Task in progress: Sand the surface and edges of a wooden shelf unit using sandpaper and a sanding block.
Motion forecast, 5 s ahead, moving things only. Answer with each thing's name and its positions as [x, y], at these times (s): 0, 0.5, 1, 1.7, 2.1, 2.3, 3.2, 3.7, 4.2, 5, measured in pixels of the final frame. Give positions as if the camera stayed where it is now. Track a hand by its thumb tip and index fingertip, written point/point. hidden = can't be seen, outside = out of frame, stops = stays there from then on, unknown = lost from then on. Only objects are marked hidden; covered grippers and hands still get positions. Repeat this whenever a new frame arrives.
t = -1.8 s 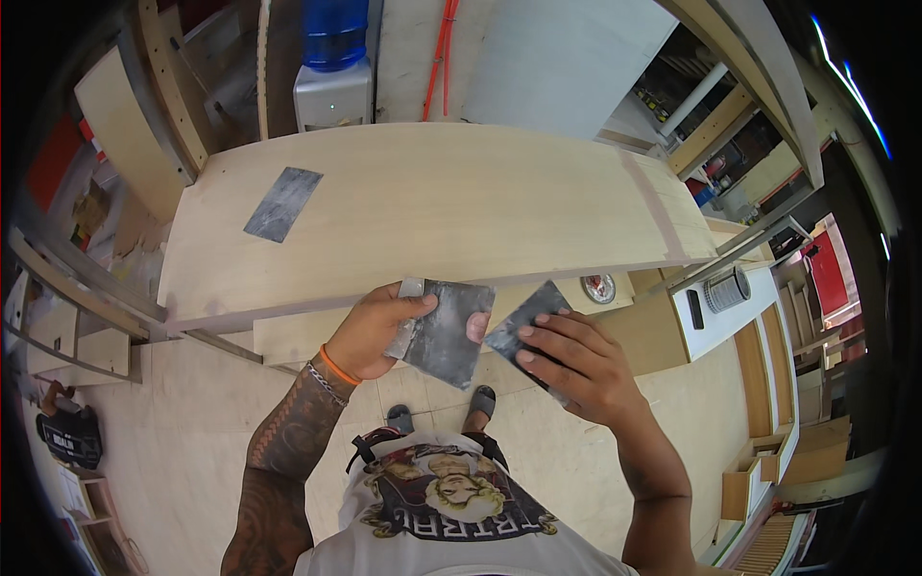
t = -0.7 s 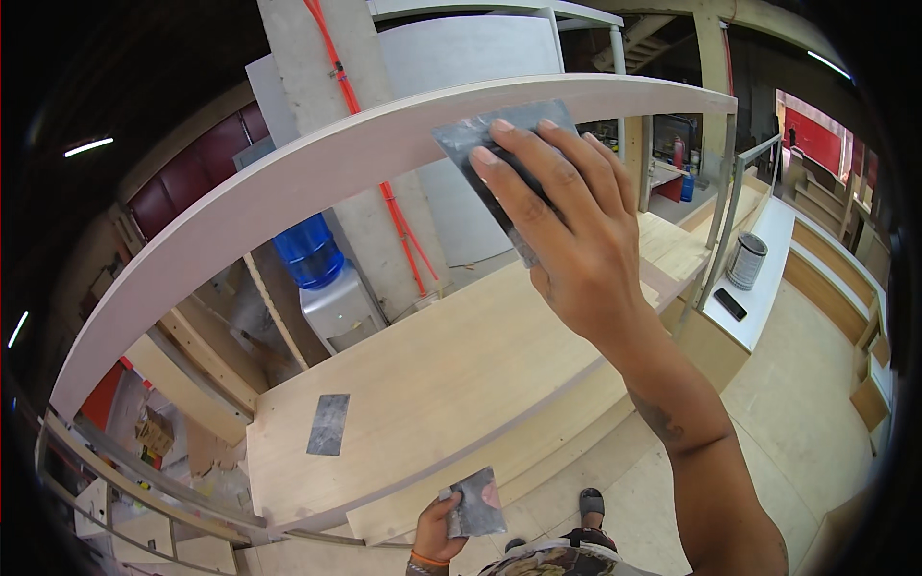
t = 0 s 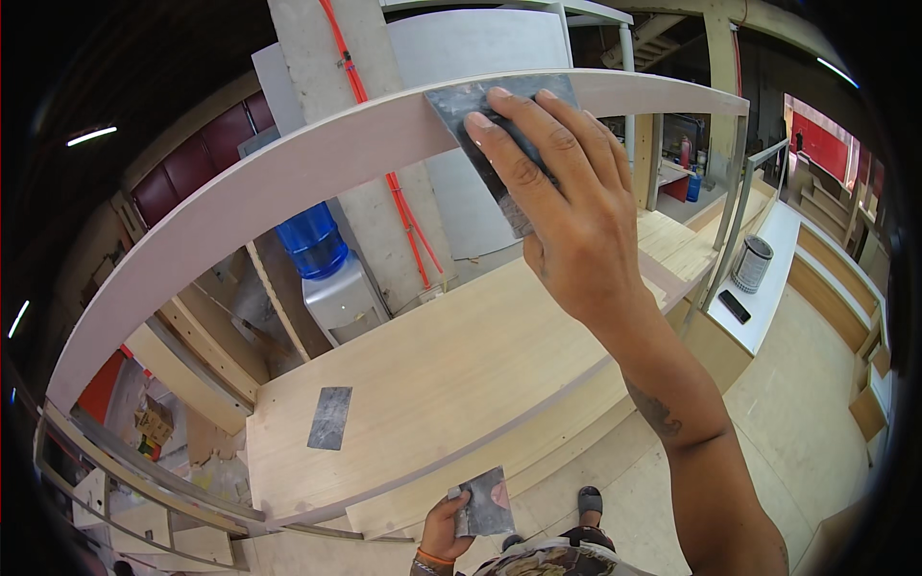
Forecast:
dark metal putty scraper: [504, 141] [501, 143] [544, 181] [542, 128] [540, 173] [574, 186] [546, 142] [582, 158] [551, 123] [575, 123]
right hand: [521, 180]/[481, 132] [532, 183]/[479, 137] [574, 210]/[529, 171] [564, 164]/[527, 111] [566, 210]/[521, 171] [598, 214]/[566, 166] [576, 192]/[538, 124] [589, 205]/[567, 150] [570, 162]/[543, 109] [594, 178]/[586, 96]

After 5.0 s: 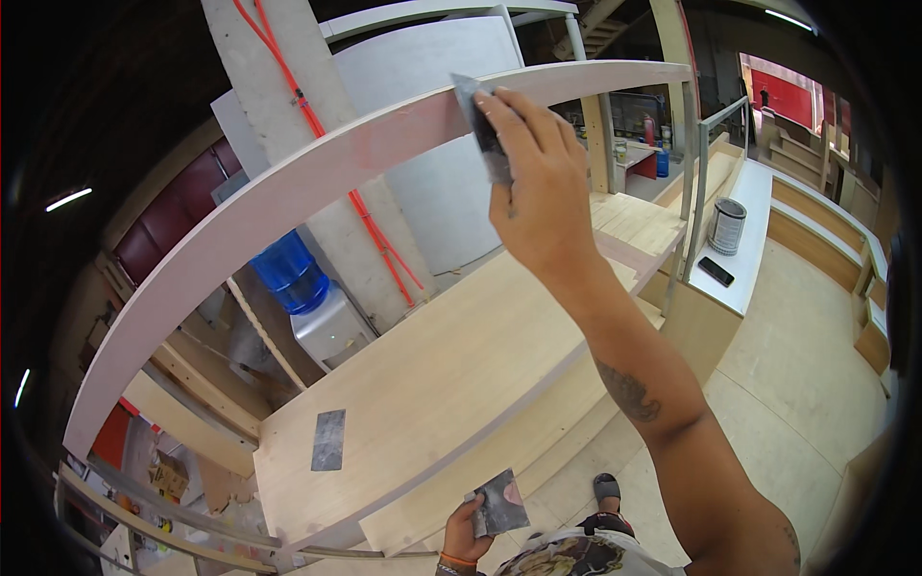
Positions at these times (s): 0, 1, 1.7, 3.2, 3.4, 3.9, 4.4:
metal scraper with pink putty blob: [498, 504] [415, 487] [461, 490] [427, 445] [406, 448] [470, 482] [467, 488]
dark metal putty scraper: [486, 127] [507, 303] [556, 89] [497, 412] [505, 358] [505, 129] [487, 126]
left hand: [478, 497]/[487, 488] [390, 482]/[401, 454] [436, 488]/[448, 471] [404, 430]/[414, 404] [386, 438]/[394, 412] [451, 476]/[453, 452] [449, 482]/[453, 459]
right hand: [517, 173]/[489, 100] [541, 336]/[499, 312] [595, 126]/[556, 79] [528, 436]/[489, 444] [540, 376]/[503, 376] [520, 158]/[497, 122] [511, 161]/[478, 122]

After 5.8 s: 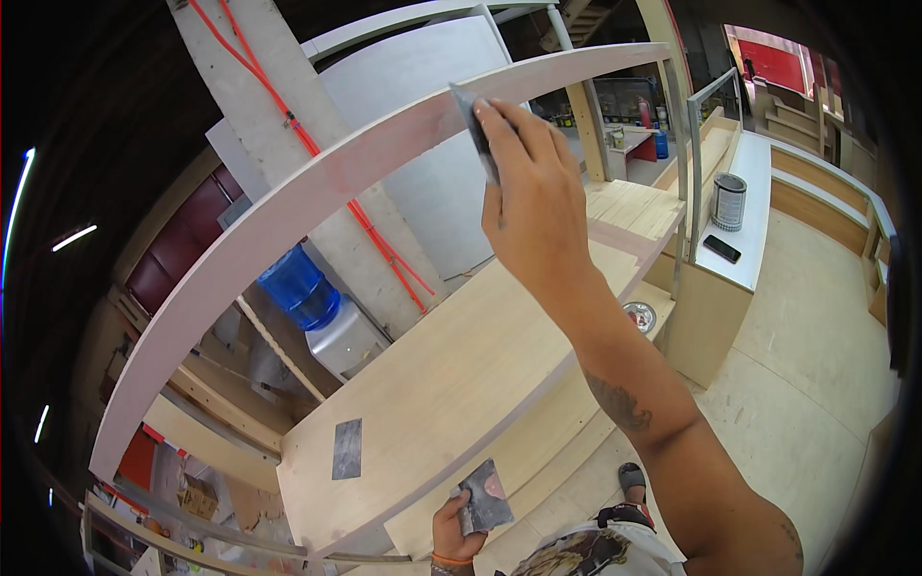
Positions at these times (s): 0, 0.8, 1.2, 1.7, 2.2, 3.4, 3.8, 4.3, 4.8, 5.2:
metal scraper with pink putty blob: [484, 498] [491, 499] [486, 500] [467, 483] [467, 498] [480, 490] [447, 501] [426, 494] [433, 499] [439, 467]
dark metal putty scraper: [477, 130] [443, 150] [466, 150] [481, 174] [517, 145] [416, 182] [418, 453] [520, 178] [452, 345] [551, 452]
left hand: [463, 495]/[475, 480] [471, 496]/[479, 482] [467, 494]/[476, 480] [444, 482]/[453, 466] [445, 497]/[454, 486] [458, 491]/[467, 480] [425, 484]/[435, 472] [398, 490]/[410, 472] [409, 499]/[421, 482] [434, 487]/[418, 467]
right hand: [498, 181]/[478, 111] [470, 194]/[438, 127] [491, 186]/[468, 124] [500, 222]/[473, 158] [518, 187]/[507, 127] [443, 210]/[429, 142] [467, 476]/[417, 469] [529, 221]/[520, 163] [446, 365]/[426, 323] [566, 445]/[554, 433]

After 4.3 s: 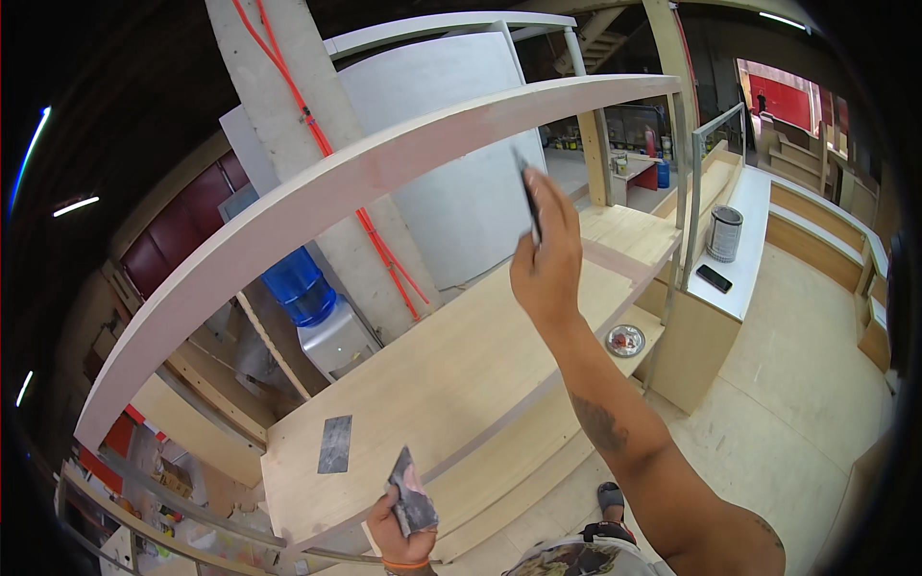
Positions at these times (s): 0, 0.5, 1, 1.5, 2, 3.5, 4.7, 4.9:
metal scraper with pink putty blob: [411, 494] [417, 500] [426, 467] [462, 460] [435, 477] [527, 411] [542, 414] [547, 411]
dark metal putty scraper: [529, 196] [453, 347] [535, 461] [546, 440] [521, 447] [606, 114] [584, 149] [591, 109]
left hand: [383, 488]/[396, 472] [393, 498]/[407, 481] [420, 486]/[406, 466] [462, 468]/[464, 448] [412, 471]/[422, 453] [504, 409]/[508, 397] [523, 412]/[522, 400] [529, 409]/[528, 396]
right hand: [533, 237]/[530, 182] [445, 366]/[432, 323] [551, 455]/[538, 443] [578, 461]/[569, 408] [556, 463]/[517, 459] [613, 139]/[604, 115] [588, 170]/[579, 146] [594, 130]/[587, 105]

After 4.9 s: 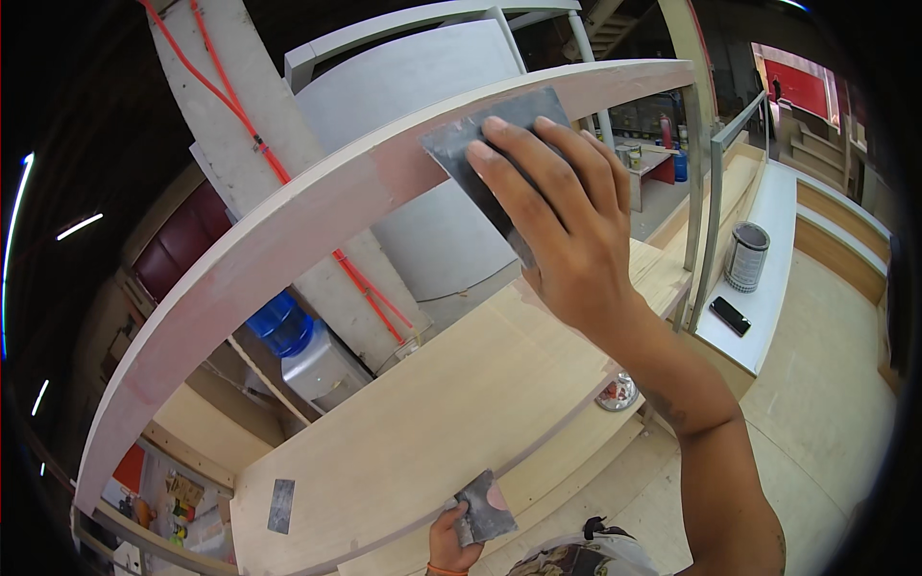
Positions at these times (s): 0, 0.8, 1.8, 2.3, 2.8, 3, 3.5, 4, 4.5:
metal scraper with pink putty blob: [484, 508] [489, 507] [491, 507] [492, 507] [497, 507] [496, 506] [499, 505] stops
dark metal putty scraper: [500, 161] [543, 182] [500, 195] [496, 149] [553, 146] [494, 167] [530, 147] [519, 150] [553, 137]
left hand: [461, 506]/[466, 489] [468, 503]/[471, 485] [470, 505]/[475, 487] [470, 505]/[475, 488] [476, 503]/[483, 486] [474, 502]/[481, 486] [477, 502]/[483, 487] stops
right hand: [509, 201]/[485, 158] [559, 215]/[529, 168] [508, 234]/[482, 193] [517, 185]/[482, 147] [569, 193]/[554, 121] [515, 226]/[486, 144] [542, 183]/[514, 144] [538, 191]/[503, 148] [573, 178]/[566, 104]

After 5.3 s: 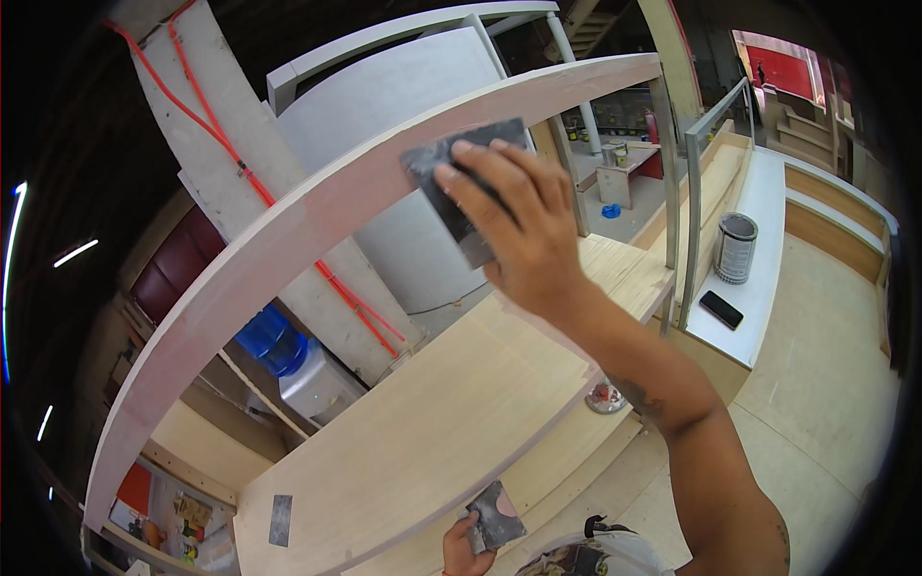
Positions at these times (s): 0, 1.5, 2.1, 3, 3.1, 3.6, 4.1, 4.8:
metal scraper with pink putty blob: [494, 517] [504, 519] [508, 520] [518, 507] [519, 504] [514, 515] [515, 510] [418, 506]
dark metal putty scraper: [465, 181] [552, 170] [518, 187] [460, 200] [441, 239] [529, 159] [532, 151] [514, 408]
left hand: [472, 515]/[481, 502] [483, 518]/[492, 504] [486, 518]/[494, 504] [495, 506]/[503, 492] [499, 504]/[506, 491] [493, 514]/[500, 501] [492, 509]/[499, 495] [379, 508]/[393, 479]
right hand: [485, 214]/[450, 178] [565, 205]/[557, 143] [524, 221]/[505, 177] [487, 247]/[455, 168] [460, 274]/[425, 223] [541, 198]/[519, 147] [540, 191]/[537, 121] [554, 429]/[508, 431]

